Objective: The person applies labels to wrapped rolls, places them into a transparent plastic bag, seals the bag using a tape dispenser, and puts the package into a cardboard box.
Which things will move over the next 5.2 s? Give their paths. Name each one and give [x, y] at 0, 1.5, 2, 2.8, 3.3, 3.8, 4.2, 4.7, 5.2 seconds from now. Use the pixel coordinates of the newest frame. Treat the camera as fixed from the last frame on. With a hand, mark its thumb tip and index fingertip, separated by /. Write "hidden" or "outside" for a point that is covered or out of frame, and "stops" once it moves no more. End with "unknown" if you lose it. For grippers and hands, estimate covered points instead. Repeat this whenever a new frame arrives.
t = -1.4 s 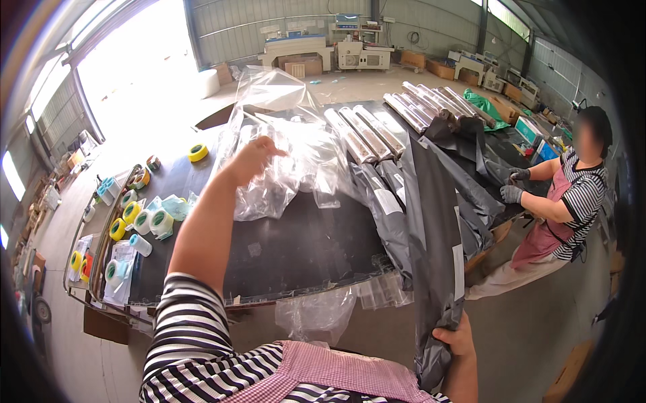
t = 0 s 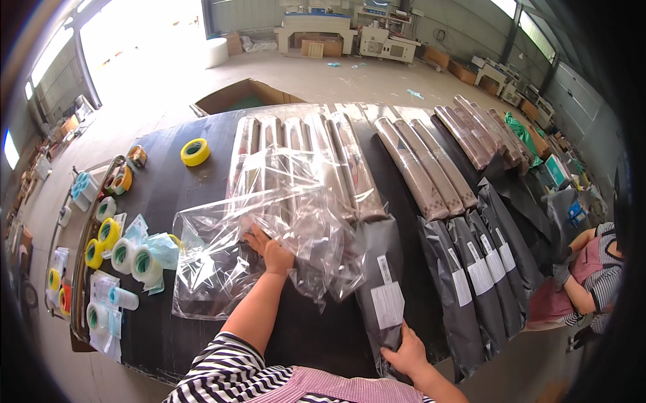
large transparent plastic bag: [268, 237] [351, 337] [367, 366] [336, 339] [353, 348] [434, 398] [393, 315] [385, 344] [362, 358]
black wrapped roll with label: [382, 292] outside [424, 402] [418, 391] [412, 400] [420, 377] [423, 380] [415, 370] [390, 349]
left hand: [292, 240]/[281, 235] [410, 378]/[401, 377] [402, 399]/[418, 387] outside [373, 325]/[375, 315] outside [359, 375]/[368, 357] outside outside
right hand: [382, 350]/[404, 316] outside/[436, 401] outside/[434, 399] outside/[435, 382] outside [419, 382]/[412, 374] [431, 378]/[424, 370] [403, 374]/[406, 361] [378, 376]/[383, 353]

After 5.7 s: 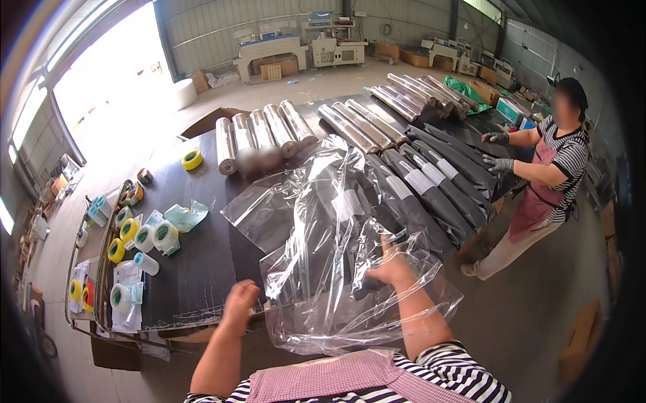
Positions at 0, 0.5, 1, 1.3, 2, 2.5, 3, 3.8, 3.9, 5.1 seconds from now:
large transparent plastic bag: [323, 247] [325, 247] [313, 258] [319, 263] [317, 264] [320, 275] [322, 287] [321, 276] [324, 270] [332, 261]
black wrapped roll with label: [351, 217] [361, 207] [357, 205] [367, 205] stops
black wrapped roll with label: [404, 201] [404, 201] [404, 201] [404, 201] [401, 206] [428, 230] [391, 363] [343, 209] stops
black wrapped roll with label: [427, 194] [427, 194] [427, 194] [427, 194] [427, 194] [427, 194] [427, 194] [427, 194] [427, 194] [425, 294]
left hand: [259, 287]/[258, 283] [277, 310]/[276, 295] [240, 327]/[249, 320] [236, 327]/[246, 320] [313, 379]/[308, 361] [324, 328]/[320, 334] [322, 289]/[336, 290] [362, 370]/[376, 351] [361, 368]/[375, 350] [310, 270]/[334, 269]
right hand: [362, 274]/[388, 233] [371, 236]/[386, 218] [374, 246]/[393, 226] [361, 315]/[382, 295] [408, 235]/[423, 206] [456, 281]/[450, 256] outside/[435, 382] [343, 225]/[350, 213] [344, 224]/[351, 212] [459, 360]/[444, 339]

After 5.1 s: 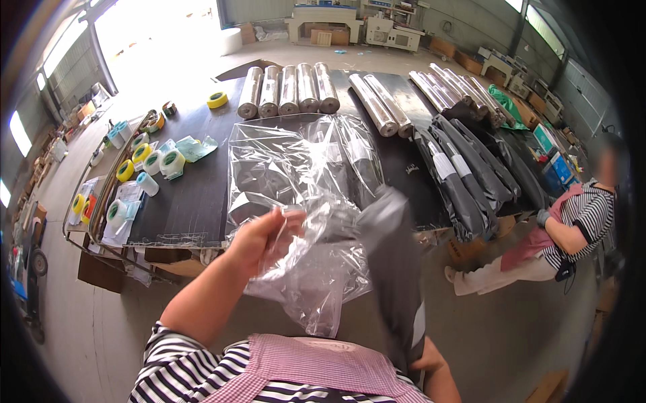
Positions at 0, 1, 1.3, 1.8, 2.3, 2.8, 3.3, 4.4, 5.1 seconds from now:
large transparent plastic bag: [303, 207] [309, 192] [343, 184] [327, 192] [299, 211] [285, 206] [311, 193] [315, 198] [286, 225]
black wrapped roll with label: [394, 277] [316, 174] stops
black wrapped roll with label: [449, 183] [449, 183] [458, 182] [435, 226] [363, 321] [282, 171] stops
black wrapped roll with label: [469, 179] [469, 179] [469, 179] [469, 179] [469, 179] [469, 179] [469, 179] [423, 248] [283, 254]
left hand: [278, 208]/[303, 216] [283, 299]/[307, 294] [299, 273]/[323, 271] [304, 248]/[329, 249] [311, 291]/[339, 288] [284, 337]/[314, 331] [254, 308]/[281, 303] [276, 240]/[304, 235] [310, 348]/[336, 338]
right hand: [408, 363]/[401, 334] [312, 292]/[306, 271] [462, 208]/[471, 196] [429, 277]/[428, 257] [383, 383]/[377, 356] [294, 225]/[301, 204] [311, 296]/[306, 284] [414, 318]/[417, 295] [309, 339]/[307, 308]

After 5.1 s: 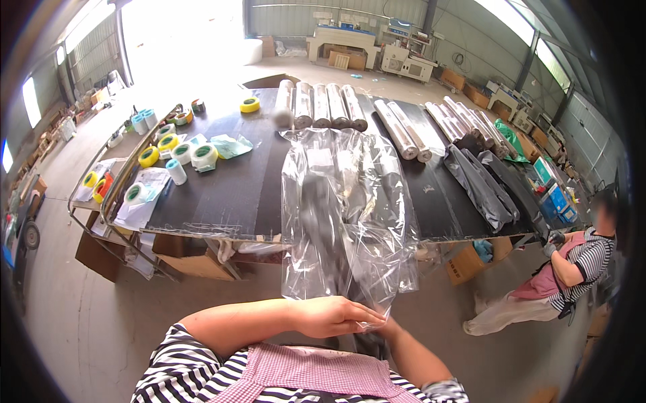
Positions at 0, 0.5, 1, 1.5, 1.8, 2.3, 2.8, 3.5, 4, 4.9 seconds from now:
large transparent plastic bag: [346, 217] [341, 197] [341, 233] [338, 246] [340, 248] [343, 246] [341, 229] [344, 184] [339, 192] [348, 188]
black wrapped roll with label: [331, 247] [302, 177] [296, 183] stops
thin adhesive liner strip: hidden hidden hidden hidden hidden hidden hidden [330, 220] [336, 165] [320, 160]
left hand: [360, 328]/[382, 319] [328, 314]/[347, 301] [282, 323]/[255, 282] [271, 305]/[264, 296] [253, 319]/[254, 310] [213, 305]/[215, 292] [262, 288]/[272, 280] [248, 186]/[250, 175] [255, 183]/[256, 185] [396, 161]/[396, 161]
right hand: [346, 329]/[341, 303] [294, 198]/[308, 184] [383, 328]/[397, 305] [384, 324]/[411, 312] [410, 320]/[408, 320] [470, 317]/[469, 302] [409, 285]/[400, 273] [422, 198]/[416, 187] [410, 191]/[410, 192] [406, 167]/[405, 170]

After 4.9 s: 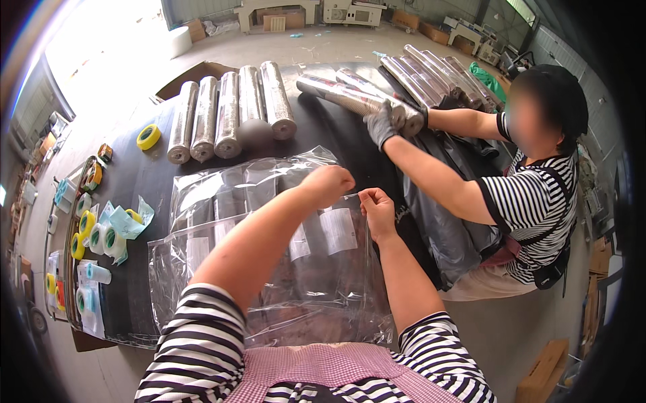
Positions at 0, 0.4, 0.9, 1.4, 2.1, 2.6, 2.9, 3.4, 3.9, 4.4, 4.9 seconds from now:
large transparent plastic bag: [278, 252] [289, 250] [288, 245] [266, 253] [223, 271] [235, 263] [236, 270] [245, 271] [267, 253] [263, 247] [270, 243]
black wrapped roll with label: [303, 250] [303, 250] [303, 250] [303, 250] [303, 250] [303, 250] [303, 250] [303, 250] [306, 242] [299, 237] [306, 239]
black wrapped roll with label: [279, 245] [279, 245] [279, 245] [279, 245] [279, 245] [279, 245] [279, 245] [279, 245] [272, 248] [266, 242] [271, 246]
black wrapped roll with label: [247, 255] [247, 255] [247, 255] [247, 255] [247, 255] [247, 255] [247, 255] [247, 255] [239, 248] stops
black wrapped roll with label: [198, 254] [198, 254] [198, 254] [198, 254] [198, 254] [198, 254] [198, 254] [198, 254] [218, 256] stops
thin adhesive liner strip: [227, 222] [224, 222] [216, 219] [184, 209] [150, 233] hidden hidden hidden hidden hidden hidden
left hand: [343, 190]/[344, 188] [361, 202]/[355, 199] [339, 177]/[334, 179] [128, 175]/[130, 177] [100, 237]/[102, 238] [56, 311]/[54, 308] [127, 367]/[127, 367] [193, 298]/[186, 262] [204, 249]/[199, 234] [199, 213]/[195, 194] [198, 208]/[199, 195]
right hand: [361, 192]/[361, 196] [360, 195]/[372, 190] [358, 197]/[359, 201] [357, 209]/[362, 206] [204, 273]/[193, 244] [194, 273]/[188, 248] [185, 270]/[175, 240] [324, 248]/[334, 209] [340, 227]/[342, 210] [321, 193]/[323, 168] [327, 181]/[323, 170]

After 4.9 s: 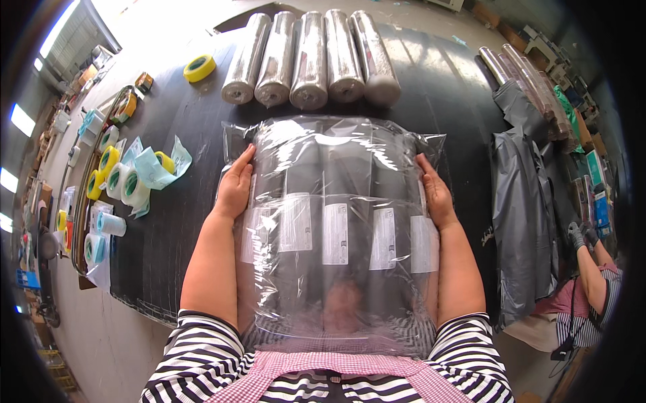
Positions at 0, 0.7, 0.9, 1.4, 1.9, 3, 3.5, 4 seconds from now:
large transparent plastic bag: [338, 232] [336, 227] [336, 226] [331, 226] [311, 227] [321, 229] [312, 268] [231, 255]
black wrapped roll with label: [419, 242] [420, 241] [424, 240] [427, 235] [401, 231] [394, 233] hidden hidden
black wrapped roll with label: [384, 237] [387, 237] [389, 237] [392, 233] [353, 233] [365, 232] hidden hidden
black wrapped roll with label: [336, 234] [339, 236] [340, 236] [349, 230] [314, 232] [336, 231] hidden hidden
black wrapped roll with label: [296, 227] [298, 229] [300, 229] [308, 223] [277, 241] [297, 233] hidden hidden
black wrapped roll with label: [257, 232] [257, 234] [258, 235] [265, 230] [234, 225] [264, 241] hidden hidden
left hand: [250, 166]/[253, 149] [249, 167]/[253, 150] [250, 168]/[254, 151] [253, 164]/[255, 149] [319, 203]/[307, 154] [299, 209]/[292, 160] [260, 215]/[258, 184] [100, 283]/[99, 280]
right hand: [425, 173]/[420, 156] [427, 173]/[425, 152] [428, 173]/[424, 154] [428, 172]/[423, 154] [389, 188]/[393, 145] [385, 187]/[389, 147] [395, 177]/[399, 137] [275, 313]/[284, 267]

